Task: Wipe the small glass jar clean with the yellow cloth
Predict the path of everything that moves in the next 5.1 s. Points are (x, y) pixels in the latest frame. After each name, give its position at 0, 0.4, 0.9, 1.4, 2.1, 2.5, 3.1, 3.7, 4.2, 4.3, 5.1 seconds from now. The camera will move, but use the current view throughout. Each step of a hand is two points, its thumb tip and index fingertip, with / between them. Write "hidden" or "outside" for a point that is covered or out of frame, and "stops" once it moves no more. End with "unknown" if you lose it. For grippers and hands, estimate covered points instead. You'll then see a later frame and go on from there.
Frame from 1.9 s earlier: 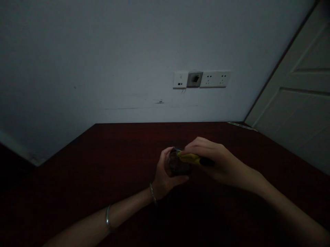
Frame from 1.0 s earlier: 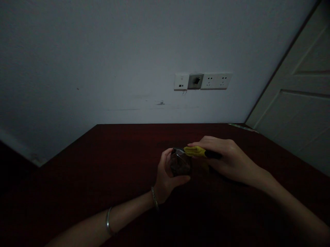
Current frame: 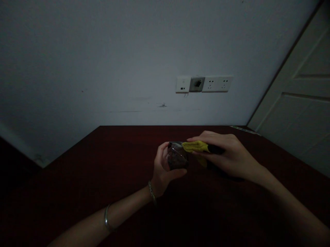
small glass jar: (177, 156) (176, 154) (180, 156) (181, 158) (179, 157) (181, 160) (183, 161) (180, 159) (184, 161) (182, 159) (179, 154)
yellow and black cloth: (199, 149) (197, 156) (200, 148) (202, 146) (201, 152) (196, 146) (198, 144) (197, 158) (196, 155) (195, 161) (200, 150)
left hand: (188, 173)/(170, 144) (187, 170)/(170, 144) (189, 174)/(173, 146) (190, 175)/(175, 147) (190, 173)/(175, 146) (192, 177)/(176, 148) (192, 177)/(177, 150) (192, 175)/(176, 148) (196, 177)/(180, 149) (196, 176)/(179, 148) (186, 164)/(175, 146)
right hand: (198, 151)/(187, 142) (198, 158)/(185, 157) (198, 151)/(189, 143) (201, 149)/(189, 144) (197, 155)/(188, 149) (193, 152)/(186, 144) (196, 150)/(187, 144) (198, 158)/(186, 156) (200, 157)/(186, 158) (200, 160)/(188, 163) (198, 155)/(188, 151)

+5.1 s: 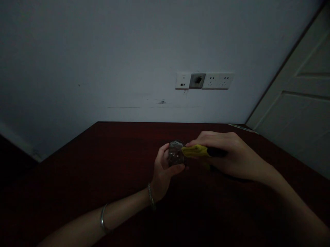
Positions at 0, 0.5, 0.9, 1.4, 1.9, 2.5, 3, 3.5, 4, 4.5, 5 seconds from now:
small glass jar: (176, 154) (176, 153) (176, 150) (177, 153) (179, 153) (179, 155) (178, 153) (181, 158) (182, 159) (179, 153) (178, 156)
yellow and black cloth: (199, 152) (202, 144) (195, 163) (199, 154) (198, 151) (199, 153) (196, 161) (197, 158) (194, 150) (193, 168) (194, 159)
left hand: (184, 165)/(173, 145) (184, 165)/(173, 145) (183, 163)/(172, 143) (188, 167)/(173, 143) (189, 167)/(173, 144) (192, 170)/(175, 145) (191, 168)/(175, 145) (196, 172)/(177, 147) (196, 172)/(178, 147) (193, 169)/(175, 145) (193, 170)/(175, 146)
right hand: (197, 156)/(186, 152) (202, 147)/(190, 140) (199, 164)/(184, 162) (198, 158)/(185, 154) (199, 155)/(186, 151) (200, 156)/(186, 155) (199, 163)/(185, 163) (199, 161)/(185, 162) (198, 152)/(182, 148) (195, 168)/(180, 168) (199, 160)/(184, 162)

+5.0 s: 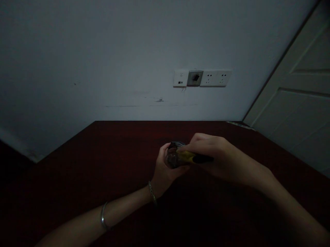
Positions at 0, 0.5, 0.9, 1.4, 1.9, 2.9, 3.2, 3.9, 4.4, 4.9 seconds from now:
small glass jar: (175, 154) (178, 159) (175, 154) (174, 151) (173, 149) (168, 143) (171, 145) (175, 145) (179, 144) (176, 152)
yellow and black cloth: (191, 157) (189, 154) (188, 161) (188, 160) (190, 144) (189, 149) (198, 140) (187, 142) (194, 138) (191, 141)
left hand: (190, 168)/(172, 144) (192, 170)/(174, 146) (189, 168)/(172, 145) (186, 163)/(170, 144) (181, 158)/(169, 143) (174, 150)/(169, 138) (177, 153)/(171, 140) (179, 147)/(176, 143) (183, 164)/(177, 141) (190, 176)/(179, 142)
right hand: (195, 158)/(181, 161) (193, 155)/(178, 156) (193, 161)/(178, 164) (193, 159)/(177, 161) (190, 146)/(179, 139) (187, 151)/(178, 143) (190, 139)/(186, 128) (177, 169)/(179, 125) (178, 158)/(188, 117) (178, 165)/(180, 122)

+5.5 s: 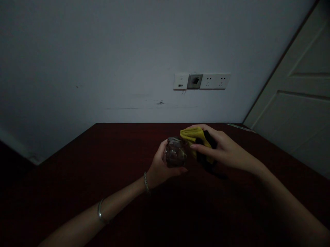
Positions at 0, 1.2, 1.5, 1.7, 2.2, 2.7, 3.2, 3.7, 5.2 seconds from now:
yellow and black cloth: (199, 143) (195, 143) (196, 152) (195, 152) (196, 144) (197, 159) (197, 150) (195, 147) (189, 153)
left hand: (189, 174)/(177, 141) (188, 174)/(173, 138) (186, 167)/(172, 136) (185, 166)/(170, 134) (187, 173)/(173, 136) (186, 166)/(172, 136) (189, 178)/(176, 142) (186, 172)/(175, 141) (183, 166)/(173, 144)
right hand: (191, 149)/(183, 130) (196, 150)/(184, 139) (197, 160)/(180, 149) (197, 160)/(181, 149) (196, 152)/(186, 142) (202, 164)/(183, 158) (198, 158)/(185, 151) (197, 155)/(186, 150) (190, 157)/(179, 154)

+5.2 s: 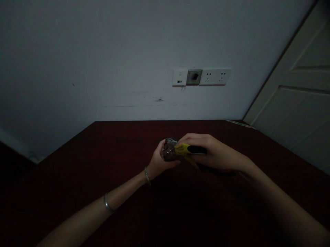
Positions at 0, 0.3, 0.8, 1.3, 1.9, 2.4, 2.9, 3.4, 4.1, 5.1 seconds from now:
small glass jar: (171, 150) (174, 155) (172, 149) (175, 154) (176, 155) (176, 155) (179, 157) (174, 152) stops
yellow and black cloth: (188, 151) (189, 144) (186, 151) (189, 147) (191, 144) (190, 152) (188, 149) (192, 144) stops
left hand: (182, 164)/(171, 142) (184, 171)/(174, 145) (183, 164)/(173, 142) (185, 172)/(176, 144) (186, 173)/(177, 145) (187, 172)/(177, 145) (189, 174)/(180, 146) (185, 166)/(175, 146) (184, 159)/(175, 145) (186, 159)/(177, 147)
right hand: (189, 155)/(178, 152) (189, 148)/(179, 143) (187, 157)/(176, 153) (190, 152)/(179, 149) (193, 150)/(183, 146) (191, 159)/(180, 155) (189, 156)/(180, 153) (193, 149)/(182, 145) (192, 147)/(182, 140) (191, 148)/(182, 143)

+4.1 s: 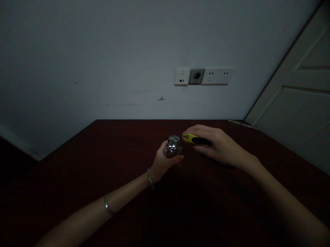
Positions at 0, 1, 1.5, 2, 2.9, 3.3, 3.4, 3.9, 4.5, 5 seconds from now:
yellow and black cloth: (193, 139) (193, 141) (191, 151) (192, 142) (192, 146) (193, 141) (193, 142) (195, 142) (191, 147) (187, 153)
right hand: (194, 145)/(183, 139) (192, 146)/(183, 141) (192, 156)/(180, 153) (191, 147)/(182, 143) (193, 152)/(183, 149) (193, 148)/(183, 143) (193, 149)/(183, 145) (195, 149)/(184, 144) (190, 154)/(180, 150) (188, 158)/(176, 154)

